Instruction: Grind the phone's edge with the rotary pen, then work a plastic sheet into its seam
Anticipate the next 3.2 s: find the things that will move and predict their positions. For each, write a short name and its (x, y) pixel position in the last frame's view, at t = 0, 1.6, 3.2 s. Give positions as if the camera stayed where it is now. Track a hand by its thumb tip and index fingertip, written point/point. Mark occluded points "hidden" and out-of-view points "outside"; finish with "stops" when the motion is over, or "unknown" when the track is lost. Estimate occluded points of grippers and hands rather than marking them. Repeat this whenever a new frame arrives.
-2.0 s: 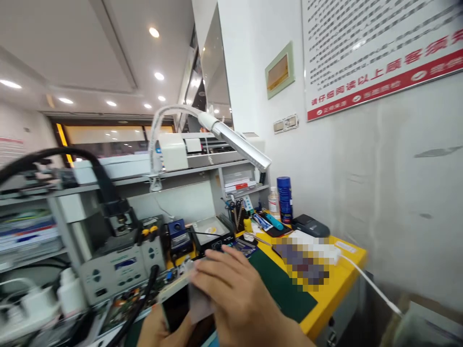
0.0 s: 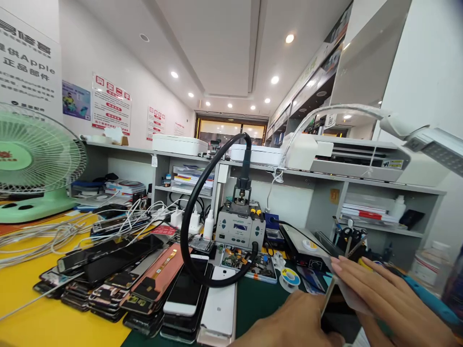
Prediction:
gold-edged smartphone: (340, 308) (350, 325) (348, 322)
translucent plastic sheet: (350, 287) (347, 333) (334, 345)
left hand: (341, 346)/(342, 340) (329, 329)/(312, 322) (318, 327)/(316, 328)
right hand: (355, 297)/(332, 273) outside/(341, 308) outside/(321, 316)

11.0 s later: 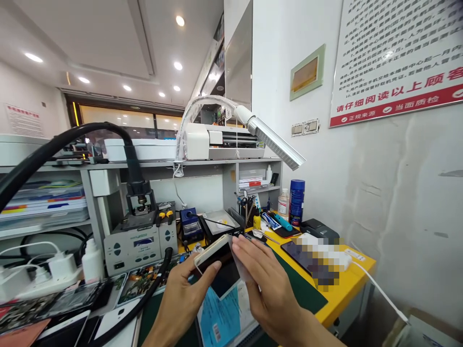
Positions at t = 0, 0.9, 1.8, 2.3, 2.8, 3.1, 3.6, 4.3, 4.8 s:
gold-edged smartphone: (221, 264) (207, 272) (212, 270) (215, 271) (215, 270) (215, 270) (214, 271) (215, 269) (215, 264)
translucent plastic sheet: (239, 260) (209, 282) (224, 268) (229, 267) (222, 275) (226, 273) (221, 275) (226, 269) (223, 254)
right hand: (249, 268)/(231, 247) (219, 284)/(204, 268) (233, 268)/(215, 257) (240, 265)/(220, 254) (229, 282)/(217, 262) (234, 279)/(219, 262) (229, 285)/(217, 261) (233, 267)/(216, 255) (233, 258)/(212, 249)

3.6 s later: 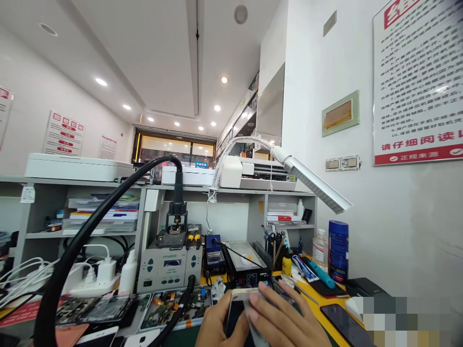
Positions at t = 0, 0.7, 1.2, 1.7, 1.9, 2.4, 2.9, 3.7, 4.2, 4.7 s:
gold-edged smartphone: (242, 318) (244, 316) (243, 309) (242, 314) (246, 315) (244, 315) (247, 311) (258, 330) (257, 332) (256, 333)
translucent plastic sheet: (256, 326) (261, 319) (257, 299) (251, 309) (255, 298) (252, 301) (268, 297) (297, 309) (283, 320) (283, 327)
left hand: (250, 308)/(252, 297) (255, 310)/(257, 299) (259, 326)/(259, 303) (258, 336)/(259, 304) (256, 337)/(259, 304) (257, 338)/(260, 300) (245, 338)/(255, 305) (251, 334)/(251, 343) (260, 338)/outside (261, 337)/outside
right hand: (267, 343)/(251, 305) (271, 320)/(250, 298) (269, 307)/(246, 289) (266, 306)/(244, 289) (267, 303)/(244, 285) (267, 305)/(242, 288) (277, 301)/(255, 283) (309, 317)/(289, 295) (301, 339)/(272, 310) (301, 341)/(272, 308)

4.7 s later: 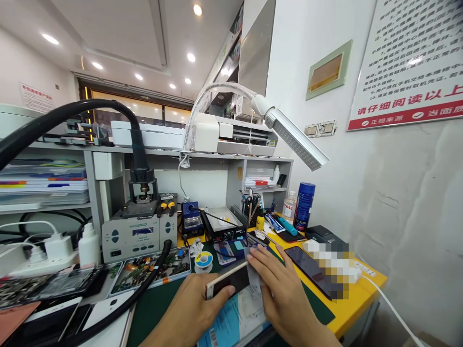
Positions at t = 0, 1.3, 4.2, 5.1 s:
gold-edged smartphone: (229, 280) (242, 300) (245, 293) (245, 292)
translucent plastic sheet: (253, 272) (290, 293) (254, 319) (250, 319)
left hand: (233, 282)/(219, 302) (233, 305)/(243, 301) (223, 309)/(221, 318) (221, 309)/(223, 315)
right hand: (268, 279)/(244, 259) (273, 286)/(274, 297) (239, 308)/outside (237, 311)/outside

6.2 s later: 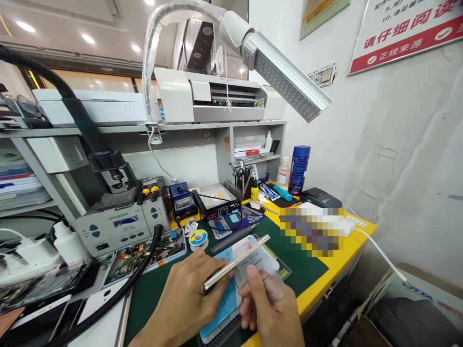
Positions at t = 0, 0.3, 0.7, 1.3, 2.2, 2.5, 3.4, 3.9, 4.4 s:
translucent plastic sheet: (260, 283) (260, 281) (258, 278) (255, 283) (258, 274) (254, 282) (257, 277) (253, 282) hidden
left hand: (227, 271)/(230, 276) (227, 272)/(229, 278) (227, 273)/(230, 278) (227, 272)/(227, 284) (226, 272)/(228, 282) (225, 272)/(225, 287) (226, 272)/(227, 283) (224, 272)/(225, 287) (215, 279)/(217, 293)
right hand: (246, 267)/(239, 297) (248, 262)/(240, 291) (247, 262)/(239, 292) (242, 267)/(235, 298) (247, 261)/(239, 291) (240, 266)/(234, 299) (245, 260)/(237, 297) (239, 264)/(232, 307) unknown

